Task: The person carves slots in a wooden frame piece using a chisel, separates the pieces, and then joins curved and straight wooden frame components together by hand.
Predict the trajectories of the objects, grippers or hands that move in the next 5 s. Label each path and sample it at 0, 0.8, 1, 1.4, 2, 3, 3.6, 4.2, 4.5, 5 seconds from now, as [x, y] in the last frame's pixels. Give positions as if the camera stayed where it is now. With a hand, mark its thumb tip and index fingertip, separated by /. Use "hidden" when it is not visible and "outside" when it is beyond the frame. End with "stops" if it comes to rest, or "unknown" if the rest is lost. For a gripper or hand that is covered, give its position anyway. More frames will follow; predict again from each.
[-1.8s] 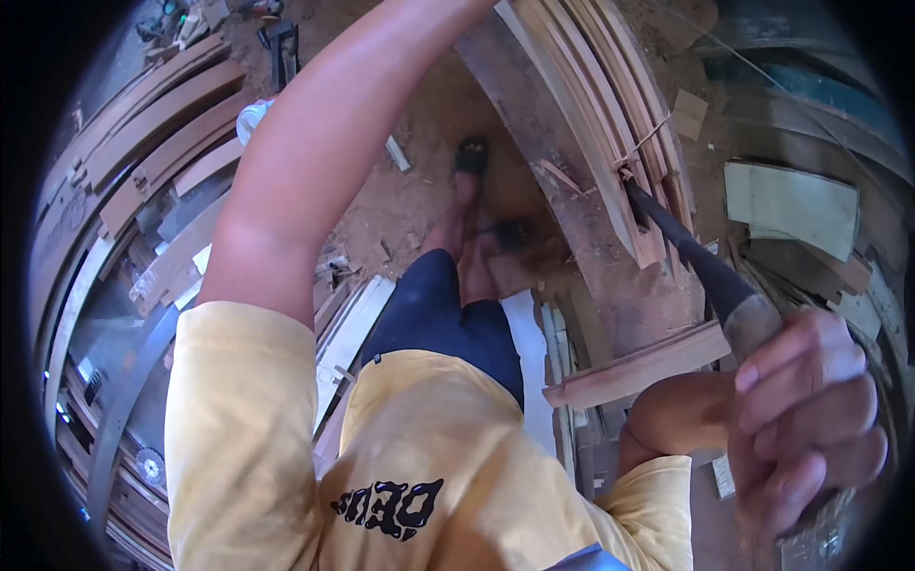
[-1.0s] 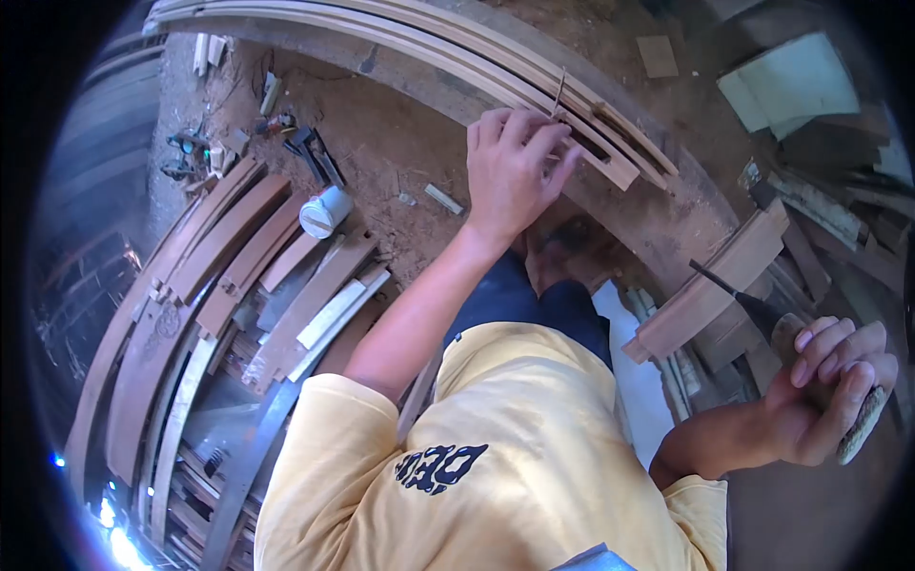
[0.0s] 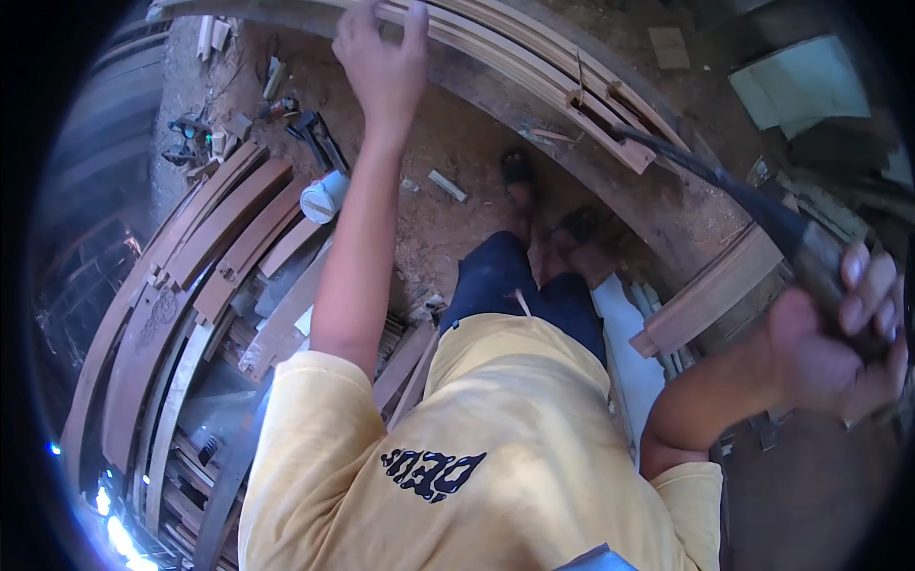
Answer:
chisel with wooden handle: [801, 243] [633, 97] [481, 56] [507, 88] [499, 74] [433, 72] [481, 74] [491, 20] [770, 127] [699, 246]
long grooved wooden stile: [436, 31] [465, 38] [466, 43] [465, 36] [473, 51] [467, 47] [469, 48] [464, 43] [448, 32] [400, 8]
left hand: [427, 7]/outside outside outside outside outside/[369, 13] outside/[353, 7] outside/[353, 5] outside/[351, 10] outside/[358, 14] outside/[359, 14]

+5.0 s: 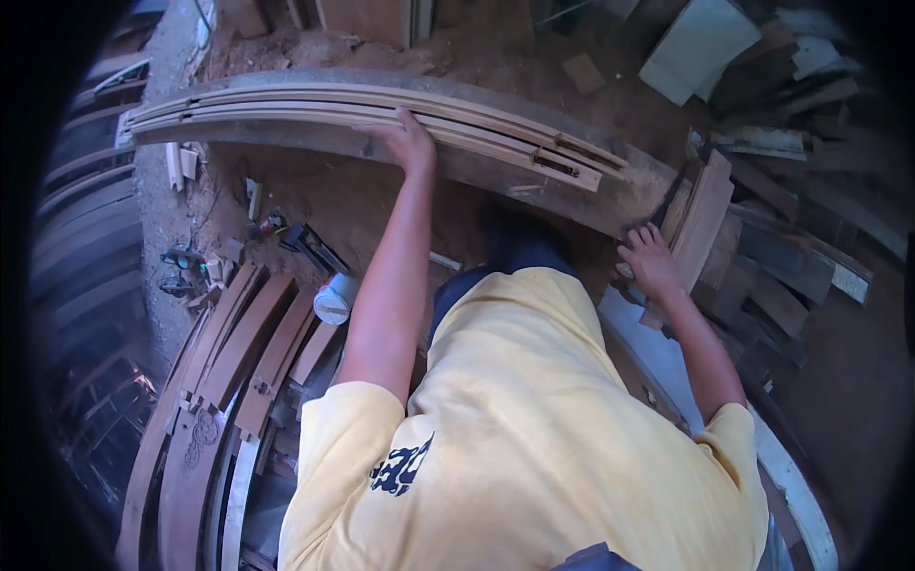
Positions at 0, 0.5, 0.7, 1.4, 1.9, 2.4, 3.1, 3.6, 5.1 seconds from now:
long grooved wooden stile: [386, 118] [299, 136] [263, 127] [196, 110] [205, 132] [131, 146] [120, 162] [148, 146] [173, 127]
left hand: [399, 109]/[353, 128] [330, 157]/[318, 167] [287, 135]/[286, 148] [167, 126]/[185, 135] [162, 121]/[177, 120] [108, 118]/[123, 109] [109, 117]/[122, 108] [126, 125]/[137, 123] [173, 121]/[163, 135]
right hand: [640, 271]/[627, 251] [609, 180]/[602, 185] [608, 178]/[604, 184] [425, 115]/[429, 132] [427, 156]/[426, 166] [403, 162]/[416, 120] [424, 148]/[383, 100] [339, 131]/[370, 143] [409, 78]/[424, 87]

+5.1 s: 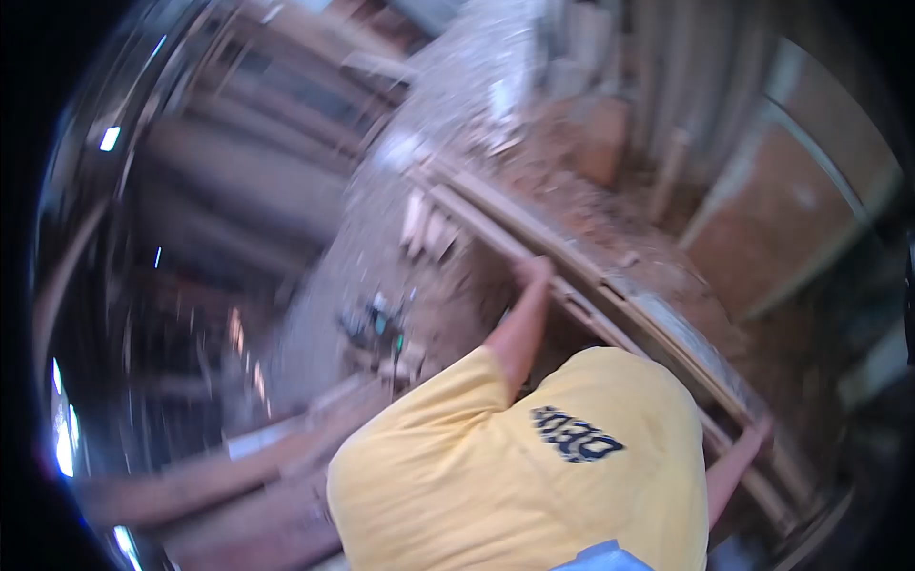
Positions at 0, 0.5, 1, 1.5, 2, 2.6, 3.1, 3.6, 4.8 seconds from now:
long grooved wooden stile: [586, 311] [713, 431] stops
long grooved wooden stile with lock holes: [600, 278] [600, 282] [704, 333] [717, 348] [722, 346] [716, 342] [691, 341] [688, 343] [769, 440]
left hand: [539, 260]/[510, 257] [556, 251]/[516, 234] [537, 209]/[549, 210] unknown
right hand: [767, 414]/[763, 415] [765, 427]/[762, 428] [802, 430]/[800, 415] [786, 453]/[793, 420] [783, 461]/[794, 423] [792, 452]/[795, 429] [773, 416]/[771, 441] [753, 439]/[765, 447] [794, 549]/[787, 550]

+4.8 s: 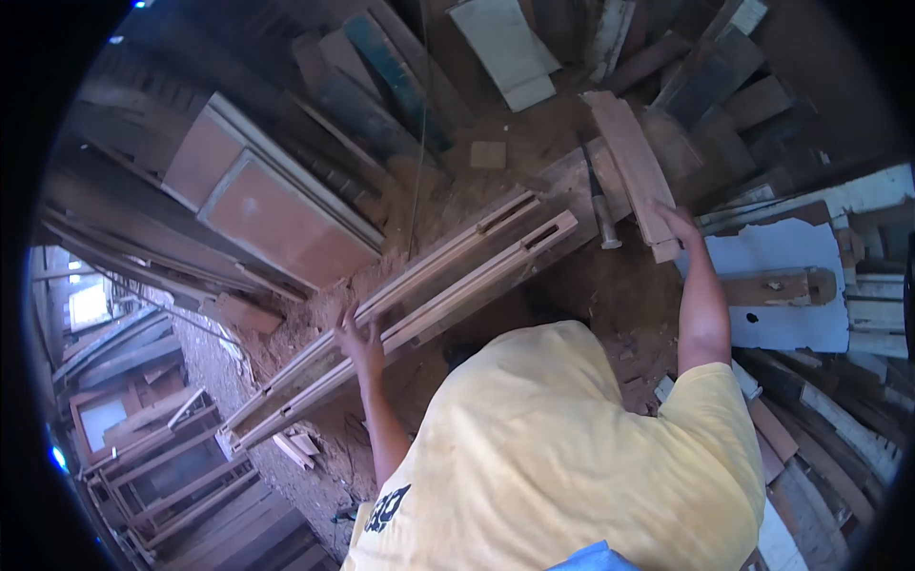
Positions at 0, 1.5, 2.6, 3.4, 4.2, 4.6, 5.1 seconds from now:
long grooved wooden stile: [393, 340] [378, 353] [374, 354] [373, 353] [366, 357] [368, 356] [384, 342]
long grooved wooden stile with lock holes: [379, 303] [353, 322] stops
short wide wooden rail with tenons: [636, 171] [539, 189] [542, 179] [568, 192] [553, 194] [558, 196] [538, 217]
left hand: [373, 316]/[355, 303] [532, 258]/[520, 234] [538, 255]/[524, 229] [538, 255]/[521, 242] [536, 255]/[518, 242] [536, 255]/[518, 242] [530, 259]/[516, 240]
right hand: [650, 201]/[663, 206] [552, 243]/[539, 207] [548, 240]/[538, 208] [561, 244]/[552, 215] [573, 206]/[568, 151] [586, 198]/[571, 155] [576, 217]/[555, 185]

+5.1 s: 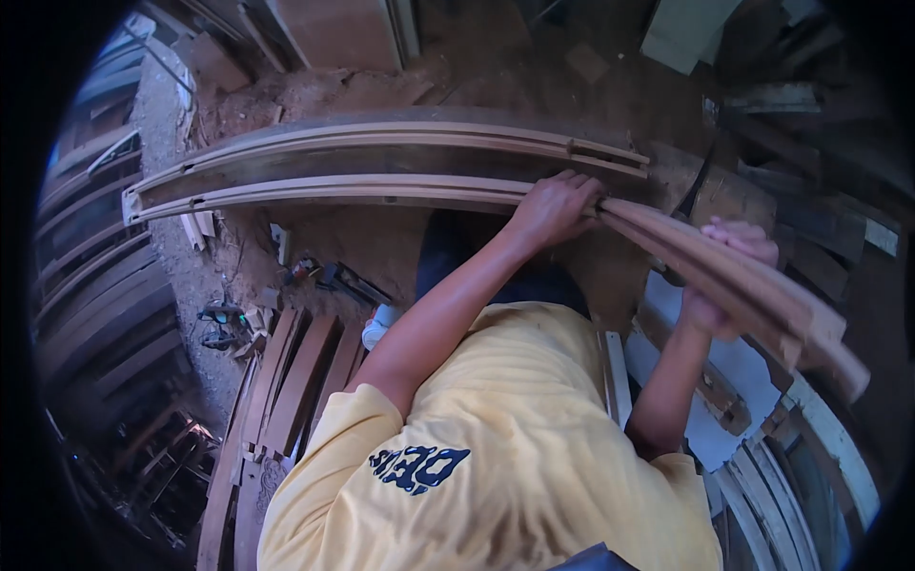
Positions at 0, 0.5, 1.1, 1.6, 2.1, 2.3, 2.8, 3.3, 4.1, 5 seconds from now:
long grooved wooden stile: [357, 187] [405, 175] [367, 188] stops
long grooved wooden stile with lock holes: [357, 136] [357, 136] [397, 131] [364, 135] [378, 135] [378, 134] [369, 134] [366, 135] [339, 141] [343, 150]
short wide wooden rail with tenons: [722, 278] [739, 274] [700, 181] [698, 167] [718, 176] [718, 172] [718, 166] [716, 168] [705, 112] [721, 154]
left hand: [593, 220]/[597, 191] [596, 214]/[598, 187] [546, 163]/[546, 130] [576, 166]/[572, 137] [575, 167]/[573, 140] [573, 164]/[571, 138] [575, 163]/[572, 135] [573, 163]/[571, 135] [578, 162]/[577, 126] [705, 230]/[696, 124]
right hand: [742, 314]/[734, 239] [798, 379]/[807, 287] [776, 275]/[740, 153] [767, 244]/[735, 145] [623, 175]/[636, 156] [621, 175]/[629, 156] [621, 175]/[630, 157] [618, 175]/[628, 157] [640, 183]/[661, 140] [705, 262]/[716, 191]

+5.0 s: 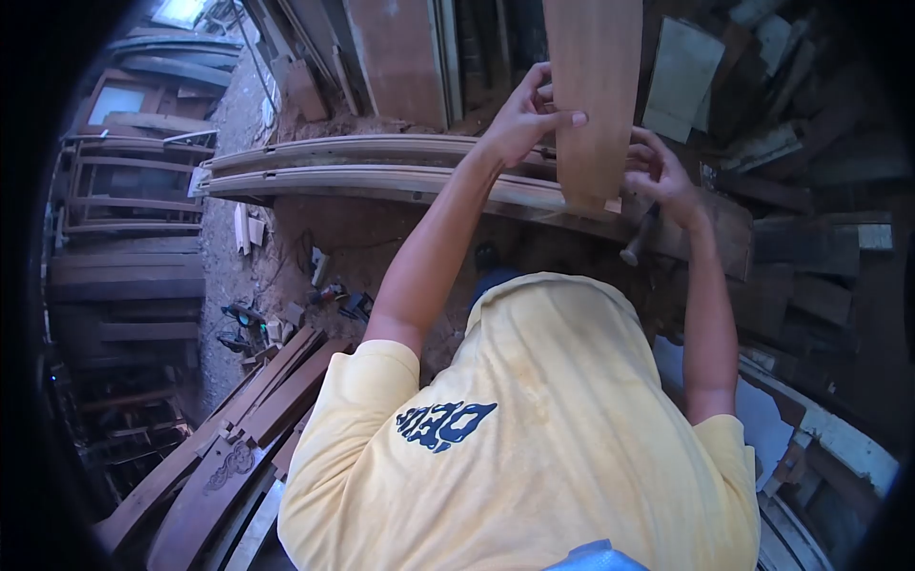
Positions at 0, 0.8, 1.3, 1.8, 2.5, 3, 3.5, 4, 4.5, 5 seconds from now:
short wide wooden rail with tenons: [593, 86] [614, 101] [630, 141] [633, 140] [693, 202] [684, 190] [649, 150] [618, 119] [646, 60] [650, 99]
left hand: [585, 120]/[570, 72] [584, 165]/[581, 126] [564, 206]/[567, 178] [564, 207]/[566, 182] [524, 192]/[521, 169] [521, 194]/[517, 173] [521, 196]/[518, 174] [521, 201]/[522, 174] [521, 198]/[522, 164] [588, 97]/[599, 59]
right hand: [624, 177]/[622, 130] [601, 192]/[609, 162] [597, 205]/[597, 187] [595, 204]/[600, 191] [608, 225]/[613, 210] [601, 209]/[605, 206] [600, 215]/[616, 190] [606, 188]/[630, 145] [640, 133]/[656, 97] [645, 88]/[625, 82]

